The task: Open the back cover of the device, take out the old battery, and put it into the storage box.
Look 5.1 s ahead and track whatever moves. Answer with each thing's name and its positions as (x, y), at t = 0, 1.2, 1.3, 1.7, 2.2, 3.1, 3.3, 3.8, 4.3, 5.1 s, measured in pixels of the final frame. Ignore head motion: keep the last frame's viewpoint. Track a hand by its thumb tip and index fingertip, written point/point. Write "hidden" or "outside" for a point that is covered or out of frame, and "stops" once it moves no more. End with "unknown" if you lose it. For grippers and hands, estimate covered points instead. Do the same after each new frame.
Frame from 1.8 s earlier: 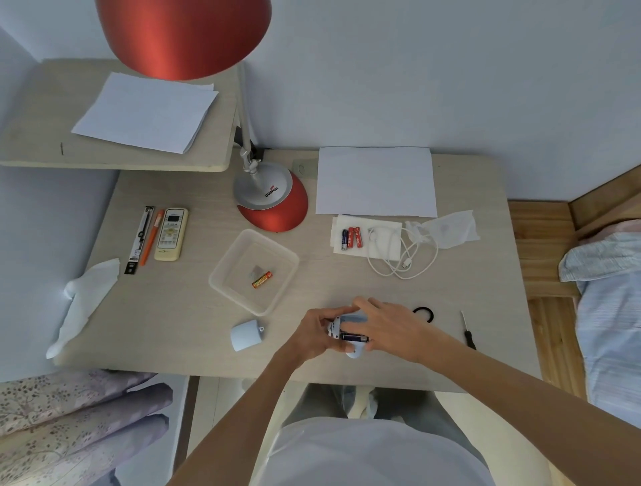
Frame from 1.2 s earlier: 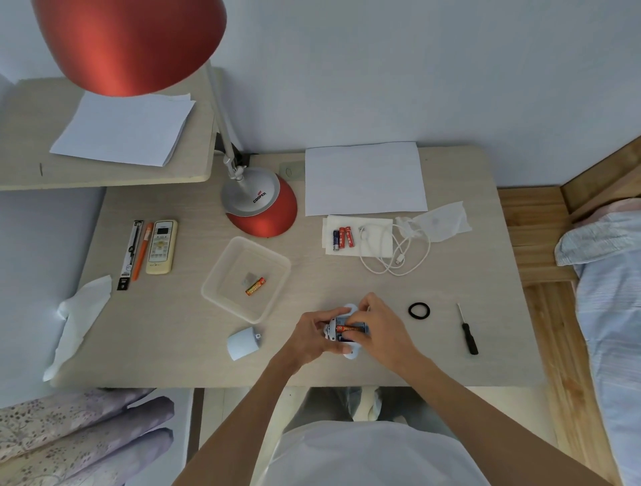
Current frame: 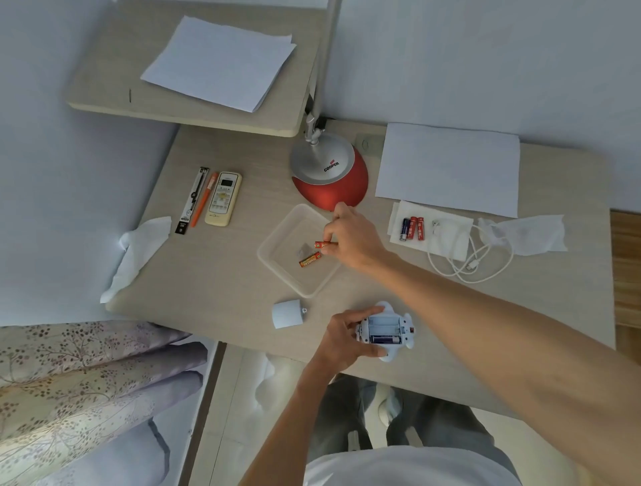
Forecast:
dark blue battery: (385, 340) (384, 336) (385, 336) (383, 338) (384, 341) (376, 339) (377, 339) (383, 339) (381, 339) (333, 284)
left hand: (384, 353)/(379, 312) (387, 350)/(380, 309) (387, 350)/(381, 308) (383, 353)/(379, 310) (360, 335)/(373, 307) (363, 347)/(398, 334) (367, 348)/(398, 333) (379, 346)/(398, 326) (385, 347)/(389, 330) (340, 291)/(340, 285)
right hand: (319, 249)/(327, 243) (414, 343)/(422, 299) (408, 357)/(409, 312) (393, 347)/(397, 321) (388, 354)/(404, 330) (387, 350)/(400, 322) (388, 350)/(399, 320) (385, 349)/(398, 321) (385, 350)/(401, 325) (391, 353)/(406, 330)

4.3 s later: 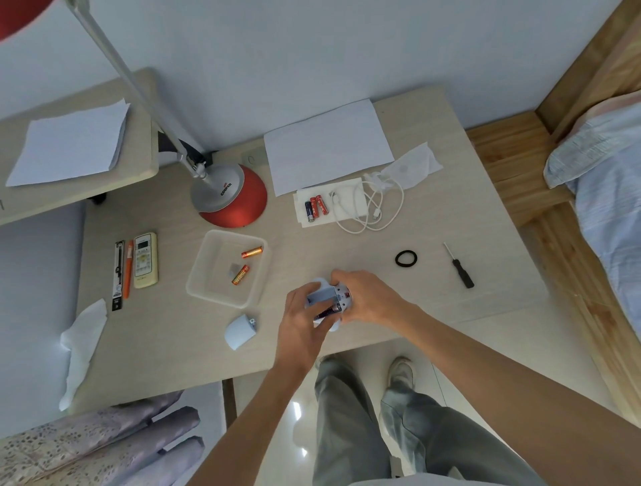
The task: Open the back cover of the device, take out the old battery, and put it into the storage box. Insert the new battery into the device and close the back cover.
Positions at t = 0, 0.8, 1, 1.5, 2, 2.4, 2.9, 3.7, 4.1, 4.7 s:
dark blue battery: (327, 312) (255, 282) (224, 281) (225, 271) (216, 268) stops
left hand: (335, 317)/(332, 301) (265, 285)/(262, 281) (237, 279)/(234, 279) (230, 270)/(227, 273) (274, 299)/(253, 270) (318, 328)/(302, 280) (323, 324)/(324, 283) (331, 329)/(323, 288) (338, 322)/(327, 286) (340, 321)/(327, 286)
right hand: (337, 320)/(339, 291) (341, 320)/(343, 293) (344, 319)/(343, 294) (344, 316)/(343, 292) (343, 319)/(342, 292) (341, 318)/(344, 293) (345, 316)/(344, 291) (345, 316)/(348, 295) (348, 315)/(350, 291) (319, 228)/(311, 202)

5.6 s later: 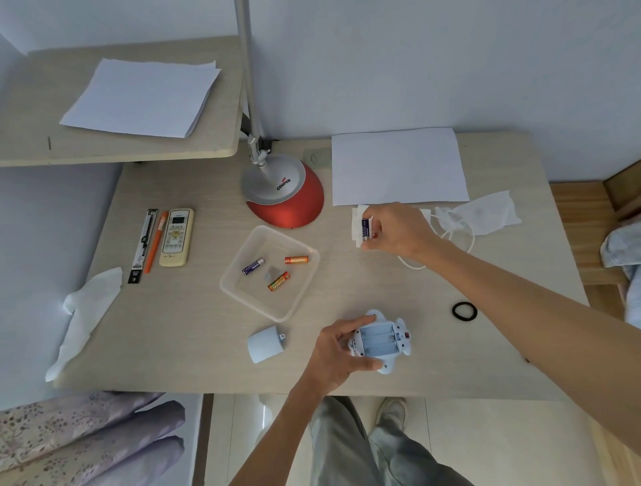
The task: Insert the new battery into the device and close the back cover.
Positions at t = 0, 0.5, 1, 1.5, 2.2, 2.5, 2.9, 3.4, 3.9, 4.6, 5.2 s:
dark blue battery: (367, 228) (387, 235) (402, 285) (407, 305) (385, 323) (378, 326) (372, 327) (369, 328) (374, 328) stops
left hand: (379, 363)/(370, 319) (379, 361)/(368, 317) (376, 361)/(366, 318) (378, 361)/(368, 318) (378, 360)/(369, 317) (377, 360)/(368, 317) (376, 359)/(368, 317) (377, 359)/(370, 317) (376, 364)/(369, 319) (365, 356)/(361, 316) (369, 245)/(365, 214)
right hand: (364, 248)/(363, 230) (389, 255)/(385, 223) (407, 286)/(403, 283) (403, 316)/(402, 308) (386, 323)/(385, 319) (386, 325)/(387, 324) (382, 325)/(383, 324) (376, 328)/(386, 321) (404, 366)/(390, 329) (389, 356)/(392, 331) (398, 354)/(403, 336)

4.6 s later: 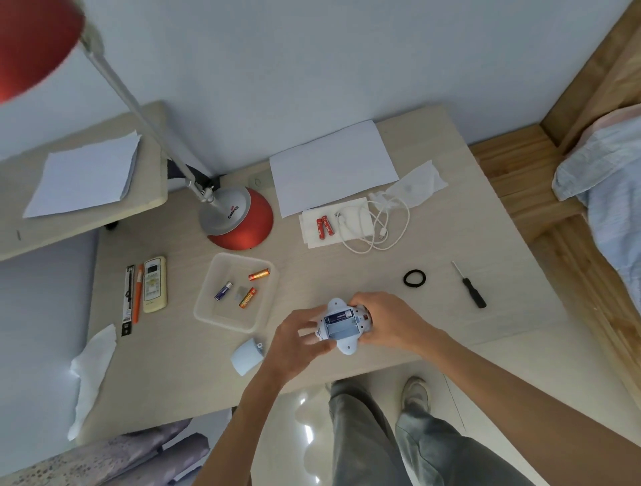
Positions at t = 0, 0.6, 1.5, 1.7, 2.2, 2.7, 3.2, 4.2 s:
red battery: (320, 228) (320, 228) (297, 239) (304, 265) (343, 317) (338, 319) (344, 324) (347, 323)
left hand: (334, 342)/(325, 307) (321, 243)/(312, 217) (299, 256)/(300, 233) (298, 276)/(308, 260) (342, 320)/(346, 309) (340, 324)/(336, 315) (339, 332)/(335, 322) (342, 328)/(334, 314)

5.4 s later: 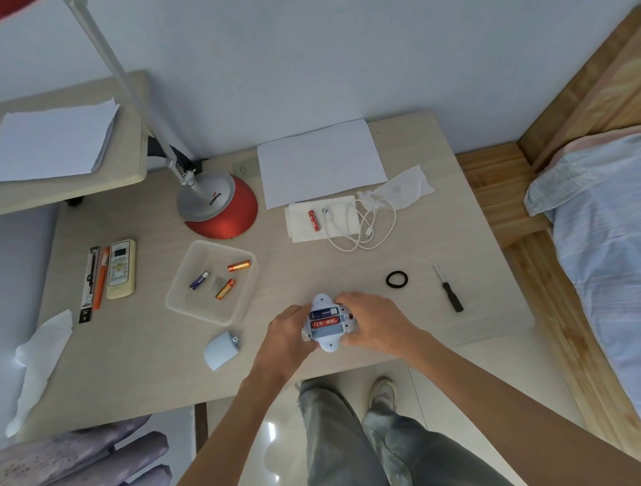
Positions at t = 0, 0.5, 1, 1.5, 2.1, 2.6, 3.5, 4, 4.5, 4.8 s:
red battery: (314, 220) (314, 220) (314, 220) (324, 235) (339, 257) (360, 303) (327, 327) stops
right hand: (344, 336)/(340, 307) (335, 264)/(333, 223) (320, 225)/(322, 213) (318, 221)/(316, 214) (341, 261)/(338, 256) (356, 310)/(361, 302) (331, 331)/(338, 323) (332, 326)/(335, 321) (329, 321)/(332, 297) (349, 333)/(336, 301)

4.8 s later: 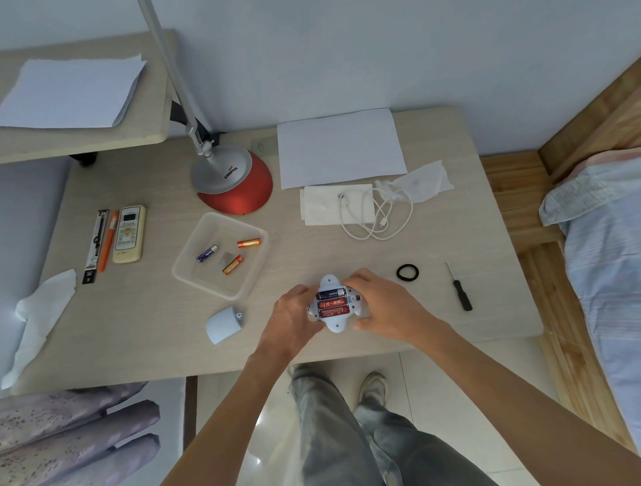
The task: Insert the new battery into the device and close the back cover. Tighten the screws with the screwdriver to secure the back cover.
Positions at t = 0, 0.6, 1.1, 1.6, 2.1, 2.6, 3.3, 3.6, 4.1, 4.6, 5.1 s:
light blue battery cover: (223, 325) (223, 325) (225, 326) (241, 326) (336, 294) (341, 299) (331, 299) (333, 300) (329, 300) stops
left hand: (327, 321)/(324, 287) (290, 328)/(271, 291) (228, 346)/(215, 311) (245, 343)/(235, 312) (332, 309)/(329, 278) (339, 312)/(334, 286) (332, 319)/(324, 287) stops
right hand: (354, 321)/(344, 288) (346, 314)/(348, 292) (345, 314)/(350, 293) (344, 314)/(349, 292) (344, 311)/(351, 294) (344, 310)/(350, 293) (346, 313)/(348, 293) (345, 320)/(349, 294) (340, 299)/(345, 294) (349, 292)/(352, 282) (450, 285)/(453, 257)

